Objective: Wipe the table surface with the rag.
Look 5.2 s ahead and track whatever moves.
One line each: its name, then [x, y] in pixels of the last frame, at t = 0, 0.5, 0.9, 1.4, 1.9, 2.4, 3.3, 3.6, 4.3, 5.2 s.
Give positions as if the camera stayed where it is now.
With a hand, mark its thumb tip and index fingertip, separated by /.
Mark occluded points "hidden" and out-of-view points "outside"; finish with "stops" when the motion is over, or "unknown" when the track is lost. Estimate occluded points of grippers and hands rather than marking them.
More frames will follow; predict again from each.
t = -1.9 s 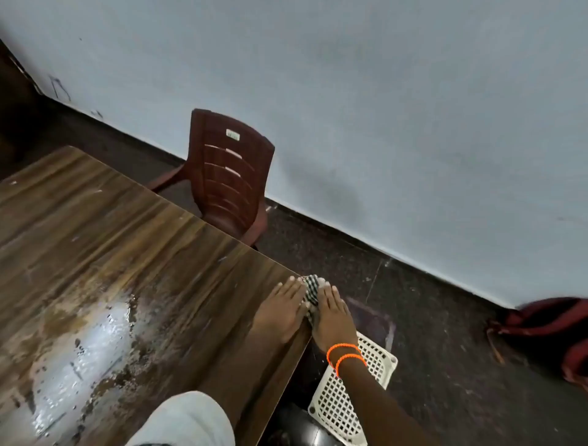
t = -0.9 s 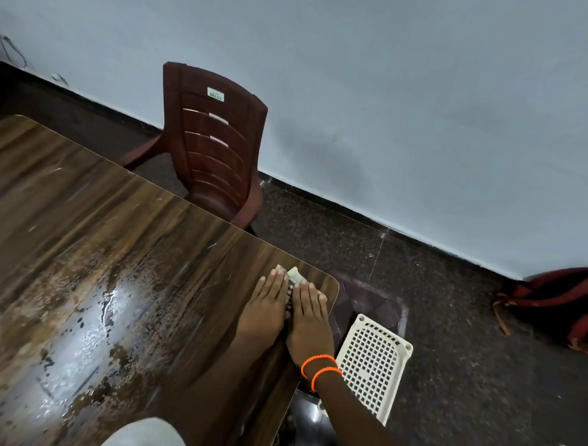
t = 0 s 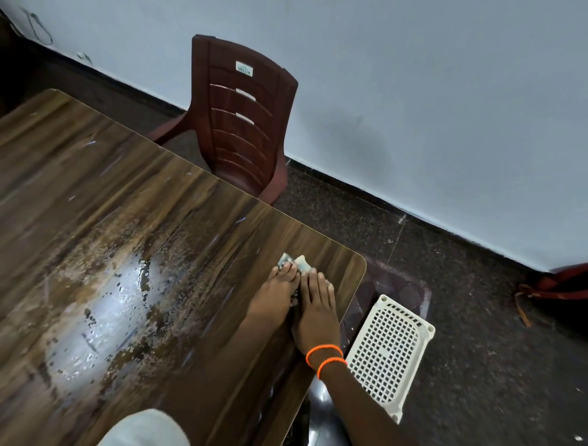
checkered rag: [298, 274] [324, 279] [288, 315] [287, 297] [291, 346] [261, 344] [228, 383] [269, 401] outside outside
left hand: [290, 284]/[300, 261] [317, 288]/[323, 271] [280, 346]/[286, 322] [281, 310]/[287, 291] [284, 376]/[297, 342] [255, 358]/[264, 336] [218, 403]/[231, 376] [264, 434]/[276, 400] outside outside
right hand: [301, 304]/[307, 274] [331, 308]/[338, 277] [294, 354]/[301, 319] [294, 330]/[302, 297] [307, 390]/[307, 349] [275, 383]/[276, 345] [242, 425]/[241, 384] outside/[286, 408] outside outside

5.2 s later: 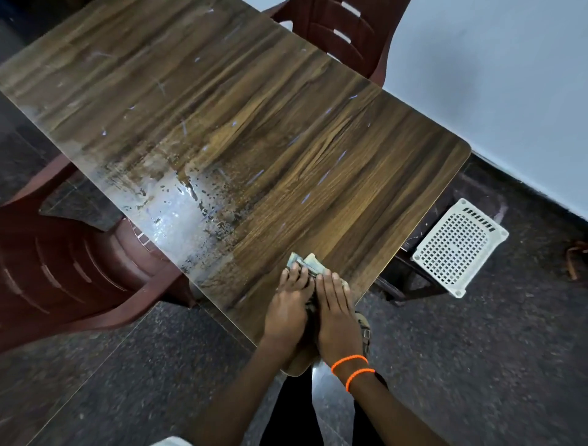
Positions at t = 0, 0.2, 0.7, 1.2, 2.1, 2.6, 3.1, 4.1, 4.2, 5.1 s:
checkered rag: [311, 271] [334, 271] [292, 289] [318, 291] [288, 306] [239, 318] [276, 299] [212, 238] [194, 239] [220, 205]
left hand: [302, 292]/[314, 274] [330, 288]/[337, 270] [278, 304]/[295, 288] [310, 303]/[317, 283] [275, 319]/[289, 301] [225, 328]/[245, 308] [262, 312]/[278, 294] [201, 246]/[214, 234] [183, 248]/[199, 235] [209, 211]/[226, 202]
right hand: [325, 309]/[325, 277] [345, 307]/[349, 275] [304, 325]/[306, 291] [332, 321]/[335, 288] [285, 346]/[302, 311] [245, 363]/[252, 324] [276, 334]/[291, 301] [224, 268]/[224, 241] [202, 270]/[204, 242] [222, 238]/[230, 207]

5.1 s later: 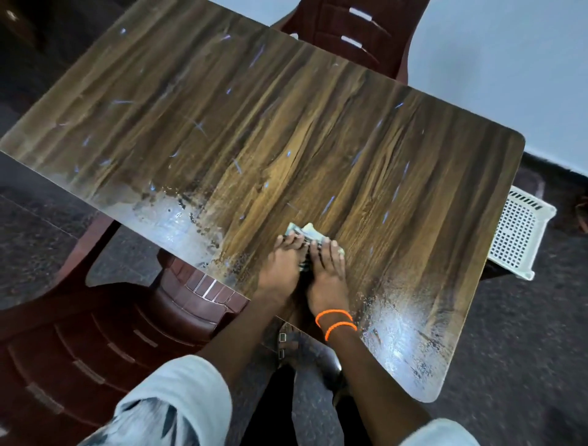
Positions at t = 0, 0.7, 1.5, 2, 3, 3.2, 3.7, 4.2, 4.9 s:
checkered rag: [307, 243] [370, 253] [343, 243] [357, 188] [366, 162] [340, 167] [403, 173] [355, 148] [405, 122]
left hand: [299, 252]/[309, 238] [362, 259]/[368, 245] [334, 256]/[347, 241] [352, 195]/[352, 185] [361, 170]/[362, 161] [334, 178]/[337, 166] [398, 181]/[401, 173] [348, 155]/[348, 145] [399, 124]/[396, 122]
right hand: [318, 277]/[317, 243] [376, 296]/[380, 258] [353, 283]/[351, 249] [367, 221]/[366, 190] [378, 191]/[374, 163] [354, 193]/[347, 168] [413, 208]/[411, 178] [368, 171]/[361, 147] [414, 147]/[410, 122]

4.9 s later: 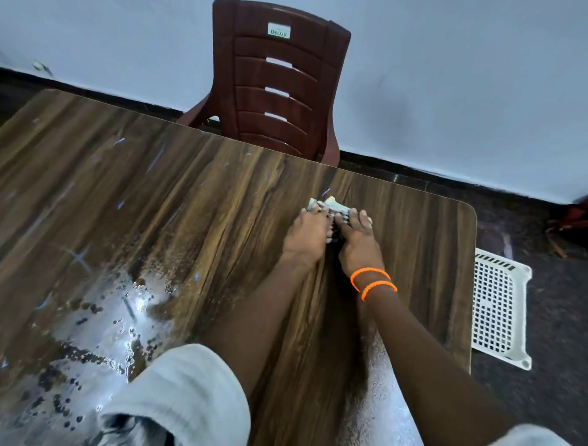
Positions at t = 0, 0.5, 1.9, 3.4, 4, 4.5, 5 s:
checkered rag: [334, 215] [338, 243] [373, 177] [253, 206] [261, 275] [173, 296] [217, 314]
left hand: [326, 221]/[324, 215] [331, 256]/[334, 236] [368, 180]/[365, 183] [250, 225]/[246, 204] [250, 299]/[259, 273] [166, 309]/[173, 285] [202, 329]/[204, 303]
right hand: [350, 243]/[340, 214] [357, 277]/[345, 244] [387, 200]/[381, 177] [272, 230]/[258, 206] [284, 315]/[271, 280] [196, 328]/[177, 294] [244, 347]/[227, 313]

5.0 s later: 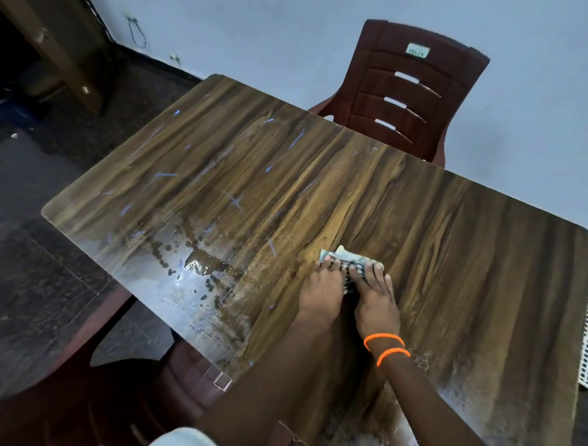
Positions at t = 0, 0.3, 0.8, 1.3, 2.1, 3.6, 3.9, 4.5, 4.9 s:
checkered rag: [347, 267] [294, 269] [326, 320] [244, 322] [273, 348] [257, 295] [257, 242] [176, 270] [215, 293]
left hand: [336, 274]/[336, 257] [282, 279]/[285, 262] [316, 334]/[327, 318] [229, 341]/[243, 319] [260, 372]/[274, 347] [245, 310]/[258, 296] [245, 249]/[251, 239] [159, 292]/[176, 274] [200, 317]/[217, 298]
right hand: [365, 299]/[355, 268] [311, 298]/[300, 270] [348, 363]/[338, 328] [260, 357]/[252, 327] [294, 389]/[282, 353] [277, 333]/[268, 302] [277, 270]/[268, 246] [190, 286]/[182, 271] [239, 319]/[222, 299]

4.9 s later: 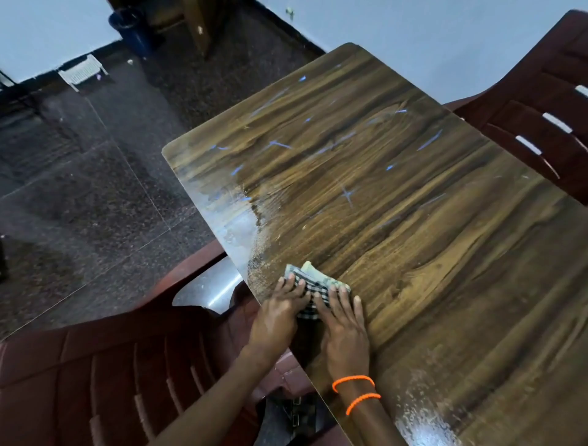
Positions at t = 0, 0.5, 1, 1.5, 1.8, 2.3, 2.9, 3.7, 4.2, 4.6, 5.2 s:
checkered rag: [312, 288] [365, 223] [354, 245] [394, 209] [363, 219] [433, 222] [442, 234] [456, 220] [487, 174] [502, 219] [519, 160]
left hand: [293, 307]/[312, 292] [350, 225]/[357, 214] [339, 254]/[354, 244] [379, 210]/[382, 200] [345, 227]/[356, 218] [418, 223]/[423, 216] [432, 238]/[444, 234] [439, 226]/[450, 220] [479, 176]/[473, 175] [486, 219]/[495, 214] [514, 154]/[503, 156]
right hand: [332, 324]/[318, 295] [377, 251]/[372, 226] [369, 278]/[357, 253] [404, 238]/[399, 215] [374, 250]/[366, 226] [445, 252]/[440, 230] [454, 271]/[447, 244] [467, 252]/[462, 227] [493, 200]/[487, 177] [512, 252]/[508, 226] [525, 178]/[519, 162]

